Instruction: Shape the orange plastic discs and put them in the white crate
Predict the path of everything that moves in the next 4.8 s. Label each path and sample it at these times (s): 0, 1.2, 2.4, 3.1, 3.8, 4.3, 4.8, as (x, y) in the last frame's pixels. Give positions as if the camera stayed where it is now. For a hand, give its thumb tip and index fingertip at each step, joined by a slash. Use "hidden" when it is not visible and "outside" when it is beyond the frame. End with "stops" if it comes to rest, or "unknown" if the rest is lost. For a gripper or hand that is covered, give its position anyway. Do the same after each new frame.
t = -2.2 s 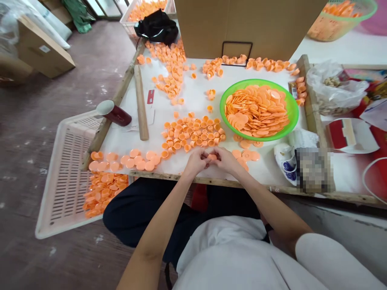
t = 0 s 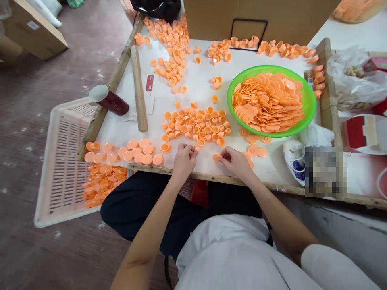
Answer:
orange plastic disc: (217, 158) (217, 156) (209, 152) (209, 153) (209, 157) (210, 155) (195, 158)
orange plastic cap: (197, 149) (209, 153) (209, 158) (209, 158) hidden hidden hidden
left hand: (196, 152)/(196, 151) (203, 157)/(206, 154) (209, 152)/(206, 154) (212, 152)/(206, 155) (212, 152)/(207, 156) (211, 153)/(206, 157) (192, 156)/(190, 158)
right hand: (220, 158)/(222, 159) (220, 157)/(222, 157) (208, 154)/(213, 153) (206, 152)/(211, 153) (206, 152)/(213, 153) (208, 159)/(213, 156) (220, 163)/(221, 158)

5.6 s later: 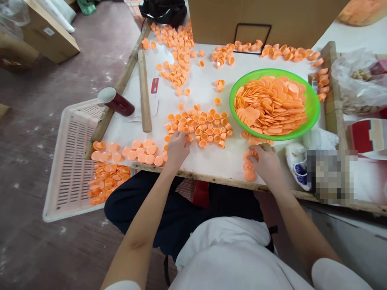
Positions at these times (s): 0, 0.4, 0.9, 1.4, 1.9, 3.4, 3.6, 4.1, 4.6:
orange plastic disc: (176, 158) (165, 157) stops
orange plastic disc: (254, 155) (254, 152) (215, 161) (208, 155) (208, 156) (210, 157) (209, 158) (209, 156) (175, 158)
orange plastic cap: (189, 138) (197, 157) (209, 158) (209, 161) hidden hidden hidden hidden hidden
left hand: (187, 142)/(190, 135) (196, 161)/(198, 153) (207, 161)/(205, 153) (209, 158)/(207, 158) (212, 157)/(206, 157) (210, 156)/(207, 156) (211, 156)/(206, 157) (213, 156)/(208, 157) (175, 156)/(172, 146)
right hand: (251, 156)/(251, 148) (250, 151)/(251, 152) (219, 158)/(221, 158) (209, 155)/(212, 156) (208, 154)/(212, 156) (205, 152)/(211, 155) (207, 152)/(211, 155) (208, 160)/(212, 156) (253, 159)/(255, 152)

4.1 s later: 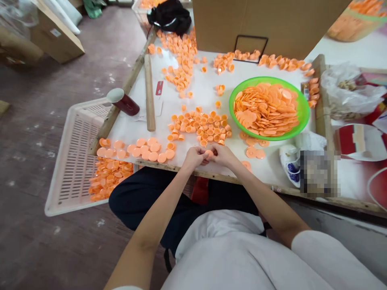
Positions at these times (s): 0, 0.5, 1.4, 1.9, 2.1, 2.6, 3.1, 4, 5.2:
orange plastic disc: (209, 153) (177, 153) stops
orange plastic disc: hidden (256, 153) (222, 152) (223, 154) (221, 154) (216, 157) (215, 158) (223, 154) (215, 157)
orange plastic cap: hidden (173, 147) (215, 152) (217, 156) (217, 157) hidden hidden (216, 159) (215, 162)
left hand: (213, 152)/(208, 154) (177, 152)/(175, 142) (213, 149)/(213, 153) (210, 149)/(209, 149) (209, 148)/(210, 152) (214, 151)/(214, 156) (212, 153)/(215, 155) (218, 163)/(216, 153) (217, 158)/(212, 159)
right hand: (207, 157)/(211, 153) (249, 156)/(251, 149) (223, 154)/(218, 151) (222, 156)/(219, 155) (222, 155)/(219, 154) (217, 154)/(215, 155) (216, 156)/(217, 157) (225, 152)/(227, 153) (215, 157)/(219, 158)

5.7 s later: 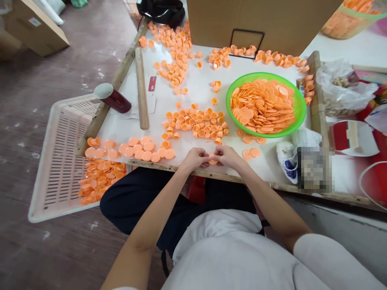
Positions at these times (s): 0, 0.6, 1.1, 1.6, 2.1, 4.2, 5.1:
orange plastic disc: hidden hidden hidden hidden hidden (256, 149) (215, 153)
orange plastic cap: hidden hidden hidden hidden hidden (159, 137) (209, 150)
left hand: (216, 158)/(209, 159) (211, 158)/(208, 159) (213, 158)/(209, 159) (211, 157)/(212, 157) (209, 157)/(211, 159) (154, 139)/(155, 135) (207, 150)/(209, 147)
right hand: (211, 157)/(216, 158) (210, 159)/(215, 158) (210, 160)/(215, 158) (216, 157)/(217, 150) (216, 158)/(216, 155) (255, 149)/(254, 147) (212, 155)/(213, 154)

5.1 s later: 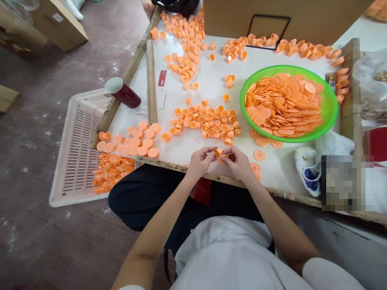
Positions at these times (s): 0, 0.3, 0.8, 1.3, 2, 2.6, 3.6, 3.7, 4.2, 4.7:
orange plastic disc: (225, 155) (227, 155) (221, 158) (214, 159) (215, 160) (214, 161) (216, 161) (216, 162) hidden hidden
orange plastic cap: (218, 152) (215, 158) (214, 159) (214, 164) (215, 164) (214, 165) hidden hidden hidden hidden
left hand: (216, 152)/(219, 149) (220, 160)/(218, 153) (210, 159)/(212, 152) (216, 162)/(213, 160) (217, 163)/(213, 161) (218, 160)/(213, 161) (217, 160)/(212, 160) (217, 160)/(213, 160) (154, 148)/(153, 139) (167, 133)/(165, 129)
right hand: (221, 158)/(222, 156) (227, 156)/(227, 157) (222, 158)/(224, 156) (212, 159)/(218, 158) (211, 160)/(216, 160) (211, 161)/(216, 159) (214, 165)/(217, 159) (213, 165)/(216, 160) (262, 156)/(265, 152) (259, 155)/(261, 149)

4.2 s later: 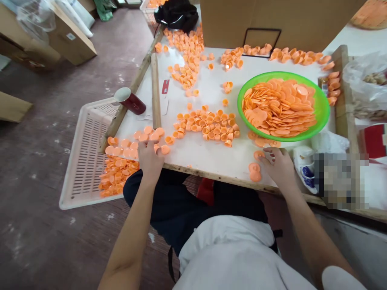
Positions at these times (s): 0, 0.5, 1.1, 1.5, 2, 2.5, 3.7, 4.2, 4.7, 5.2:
orange plastic disc: (259, 155) (258, 153) (236, 158) (218, 153) (218, 164) (216, 158) stops
orange plastic cap: hidden (168, 135) (217, 157) (218, 159) hidden hidden (219, 166) stops
left hand: (160, 150)/(158, 142) (171, 136)/(169, 133) (220, 156)/(220, 155) (214, 153)/(216, 156) (217, 160)/(217, 154) (216, 156)/(215, 153) (222, 162)/(218, 159) (222, 159)/(218, 159) stops
right hand: (260, 156)/(263, 152) (258, 155)/(259, 149) (237, 161)/(232, 158) (224, 159)/(216, 151) (220, 165)/(211, 156) (223, 163)/(217, 159) (218, 162)/(221, 160) (219, 160)/(221, 161) stops

